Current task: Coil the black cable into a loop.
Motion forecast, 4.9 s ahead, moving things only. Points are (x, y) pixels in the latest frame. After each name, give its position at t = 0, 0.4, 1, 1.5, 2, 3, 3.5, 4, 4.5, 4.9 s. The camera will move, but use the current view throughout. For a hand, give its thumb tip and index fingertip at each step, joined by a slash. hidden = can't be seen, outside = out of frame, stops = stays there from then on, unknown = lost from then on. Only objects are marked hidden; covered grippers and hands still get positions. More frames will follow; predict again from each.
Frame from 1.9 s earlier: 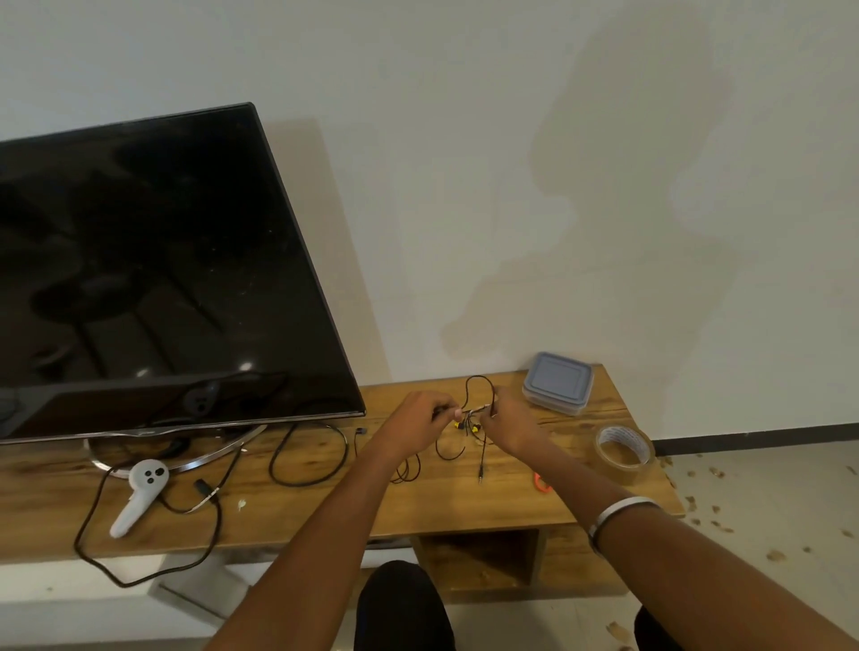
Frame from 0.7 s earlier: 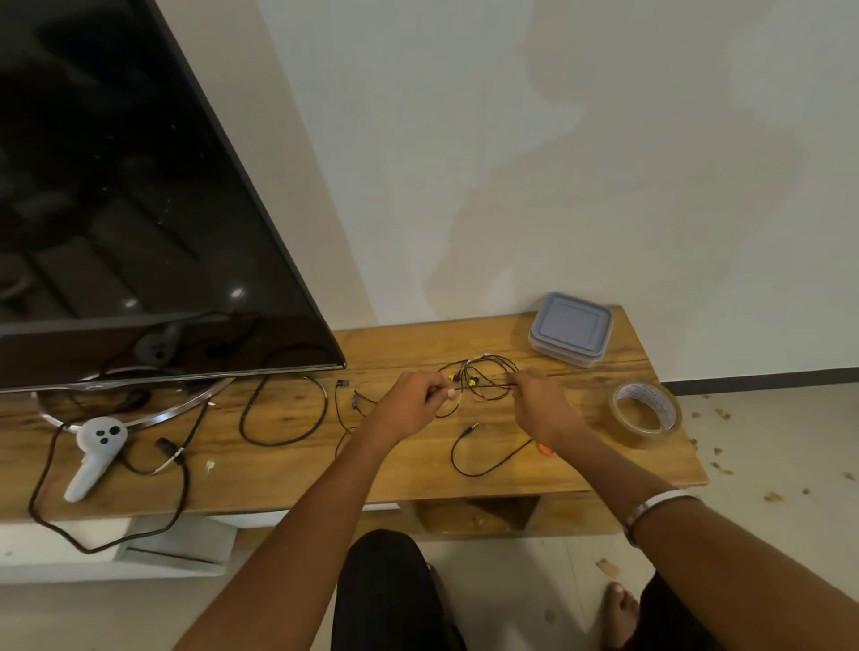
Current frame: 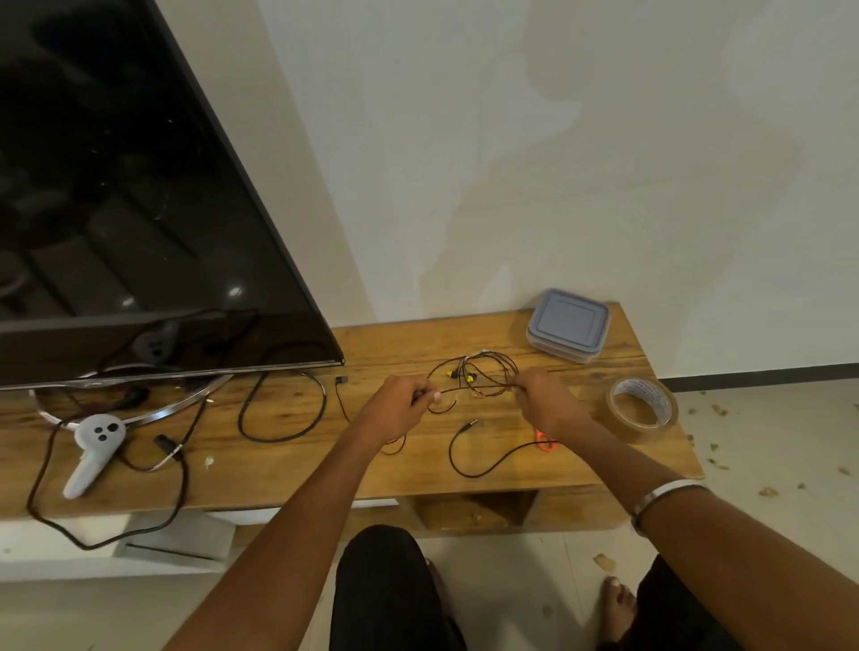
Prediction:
left hand: (438, 392)/(438, 400) (451, 390)/(454, 399) (435, 386)/(438, 397) (451, 386)/(454, 398) (442, 390)/(443, 396) (453, 390)/(459, 402) stops
right hand: (516, 387)/(507, 383) (485, 390)/(487, 329) (517, 374)/(506, 371) (455, 400)/(451, 396) (513, 369)/(507, 378) (477, 409)/(468, 378) (492, 382)/(479, 382) (499, 395)/(487, 376) (489, 379)/(476, 379) (489, 390)/(477, 377)

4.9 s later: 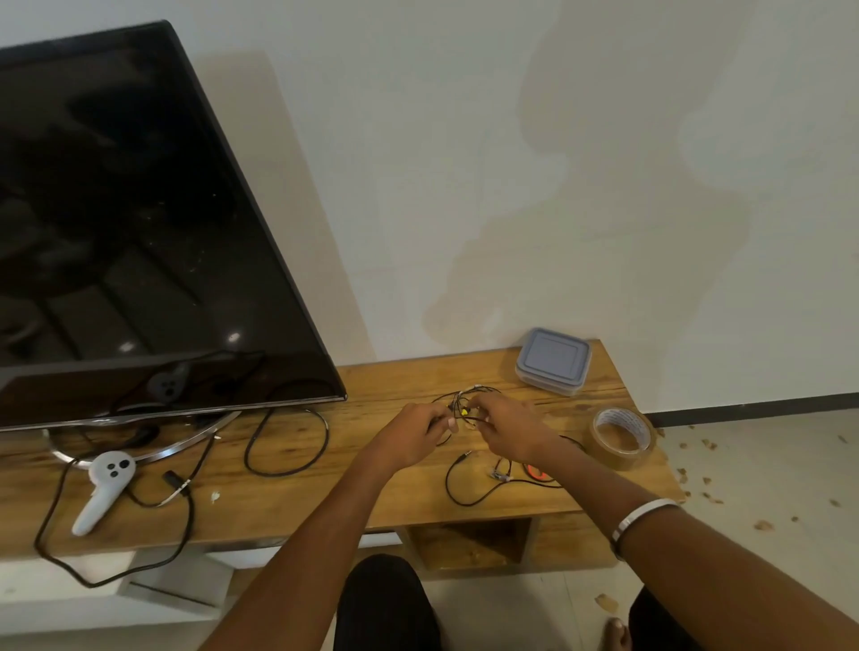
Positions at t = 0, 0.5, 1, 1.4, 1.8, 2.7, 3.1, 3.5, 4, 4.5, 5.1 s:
black cable: (464, 419) (459, 420) (454, 428) (442, 435) (454, 429) (443, 435) (454, 444) (459, 445) (444, 427) (440, 433) (450, 430)
left hand: (451, 418)/(456, 431) (444, 425)/(449, 438) (449, 431)/(451, 446) (442, 412)/(450, 429) (447, 392)/(468, 400) (446, 436)/(447, 445) (454, 440)/(468, 463) (460, 434)/(474, 455) (433, 386)/(451, 401) (435, 382)/(452, 396) (445, 425)/(462, 443)
right hand: (480, 419)/(468, 408) (488, 415)/(472, 418) (471, 421)/(463, 427) (481, 416)/(473, 427) (458, 441)/(453, 455) (457, 440)/(456, 446) (459, 423)/(460, 429) (464, 416)/(462, 423) (476, 418)/(468, 431) (452, 446)/(446, 461) (463, 410)/(456, 428)

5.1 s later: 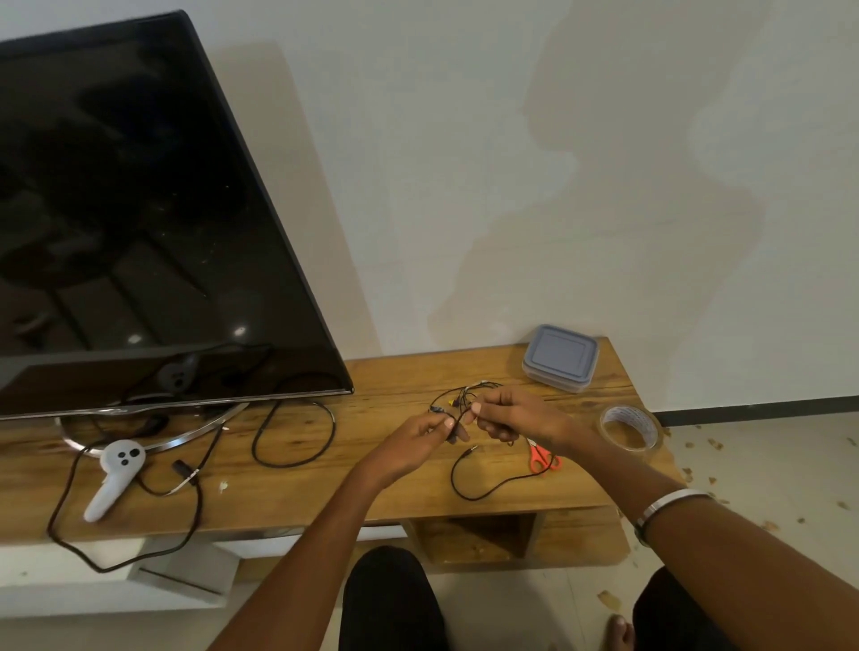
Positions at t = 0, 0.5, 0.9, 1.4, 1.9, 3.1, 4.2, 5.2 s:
black cable: (458, 424) (474, 441) (473, 428) (462, 428) (459, 412) (468, 410) (447, 413) (458, 448)
left hand: (453, 419)/(469, 438) (474, 424)/(488, 445) (469, 389)/(482, 404) (459, 382)/(480, 394) (461, 416)/(466, 423) (477, 386)/(490, 397) (459, 422)/(467, 443) (466, 410)/(454, 442)
right hand: (470, 405)/(463, 422) (476, 400)/(482, 418) (492, 408)/(480, 417) (463, 433)/(456, 446) (473, 425)/(469, 439) (489, 405)/(475, 408) (477, 421)/(466, 432) (475, 423)/(463, 424)

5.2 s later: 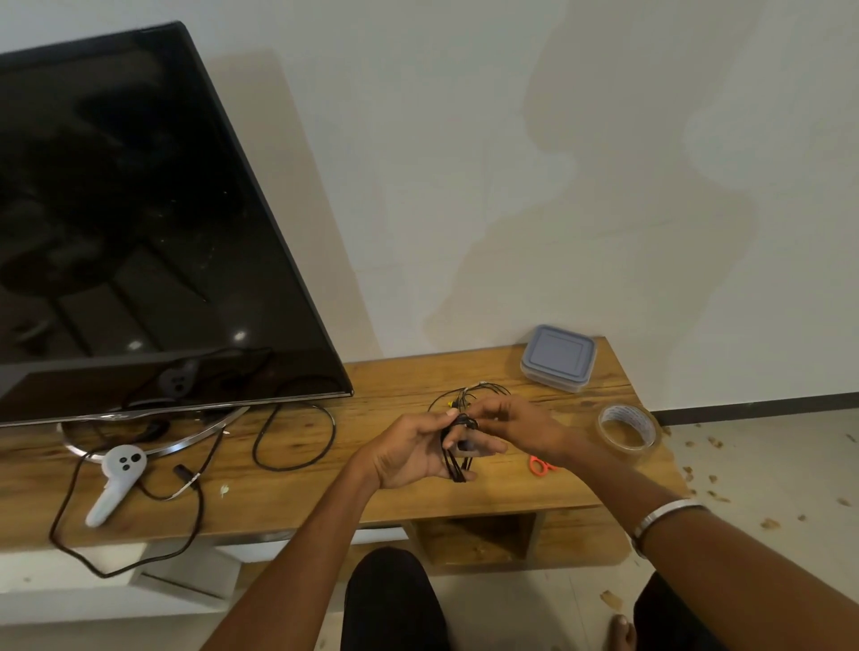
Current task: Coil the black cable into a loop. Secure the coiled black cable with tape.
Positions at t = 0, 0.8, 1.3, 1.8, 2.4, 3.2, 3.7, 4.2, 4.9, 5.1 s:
black cable: (456, 448) (447, 433) (444, 423) (423, 450) (407, 448) (394, 441) stops
left hand: (463, 411)/(452, 442) (444, 396)/(438, 426) (426, 391)/(431, 417) (401, 427)/(408, 444) (387, 433)/(388, 442) (448, 412)/(442, 404) (459, 413)/(447, 403) (455, 415)/(455, 414) (437, 417)/(441, 404) (423, 417)/(430, 402)
right hand: (473, 423)/(461, 425) (460, 429)/(459, 431) (462, 408)/(455, 422) (439, 446)/(433, 446) (425, 444)/(424, 439) (507, 405)/(503, 392) (494, 412)/(487, 401) (471, 410)/(478, 408) (475, 413)/(478, 407) (480, 408)/(477, 408)

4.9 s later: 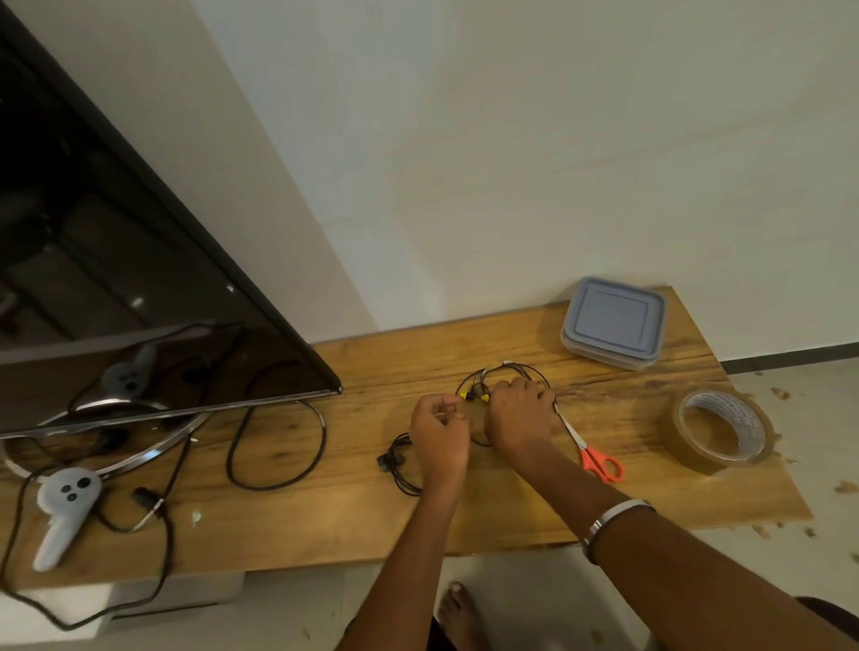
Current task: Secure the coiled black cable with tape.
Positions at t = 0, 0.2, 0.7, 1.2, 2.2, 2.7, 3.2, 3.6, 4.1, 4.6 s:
black and yellow earphones: (491, 389) (491, 393) (485, 410) (486, 410) (497, 451) (497, 467) (497, 437) (503, 406) (498, 388) (493, 392)
left hand: (455, 418)/(460, 401) (437, 419)/(444, 399) (433, 436)/(444, 414) (453, 417)/(451, 380) (474, 426)/(492, 405) (472, 441)/(499, 414) (464, 412)/(480, 378) (467, 392)/(477, 355) (470, 383)/(471, 370) (468, 391)/(459, 375)
right hand: (505, 407)/(507, 395) (511, 401)/(506, 397) (512, 418)/(500, 405) (498, 397)/(496, 398) (525, 418)/(506, 389) (509, 420)/(498, 423) (506, 412)/(491, 416) (507, 429)/(498, 403) (522, 380)/(516, 367) (505, 388)/(506, 355)

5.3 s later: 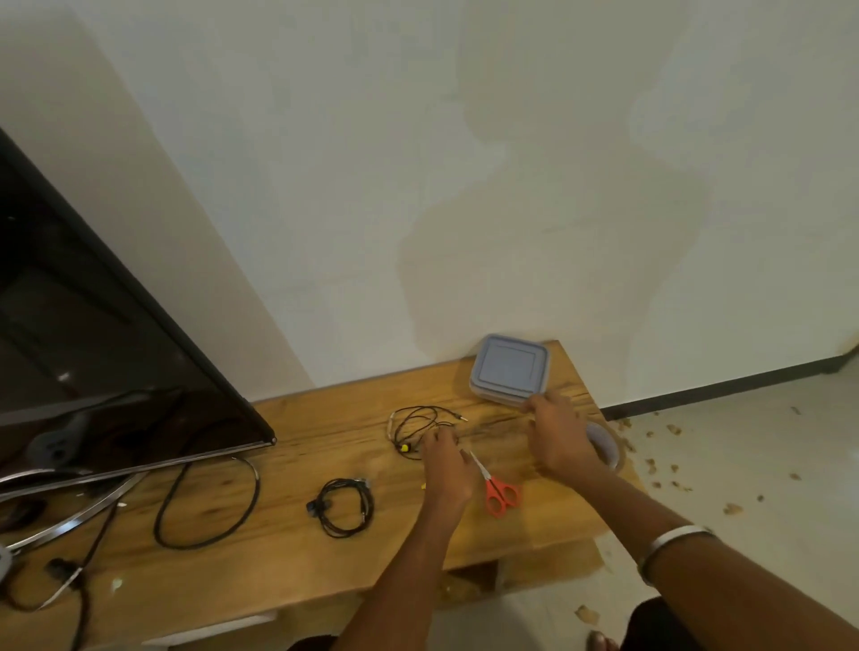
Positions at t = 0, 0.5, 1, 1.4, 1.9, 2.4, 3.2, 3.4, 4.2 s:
brown tape roll: (604, 446) (589, 445) (527, 454) (515, 485) (479, 506) (480, 519) (487, 522) stops
left hand: (460, 453)/(461, 434) (517, 481)/(519, 461) (513, 452)/(492, 417) (498, 471)/(506, 445) (463, 491)/(469, 467) (457, 497)/(468, 474) (466, 497)/(456, 461) (464, 494)/(454, 458) (467, 497)/(470, 492)
right hand: (535, 422)/(525, 406) (571, 461)/(564, 458) (548, 473)/(539, 466) (535, 502)/(524, 495) (502, 529)/(489, 522) (484, 500)/(482, 495) (472, 470)/(462, 469) (479, 481)/(463, 468) (470, 478)/(471, 469)

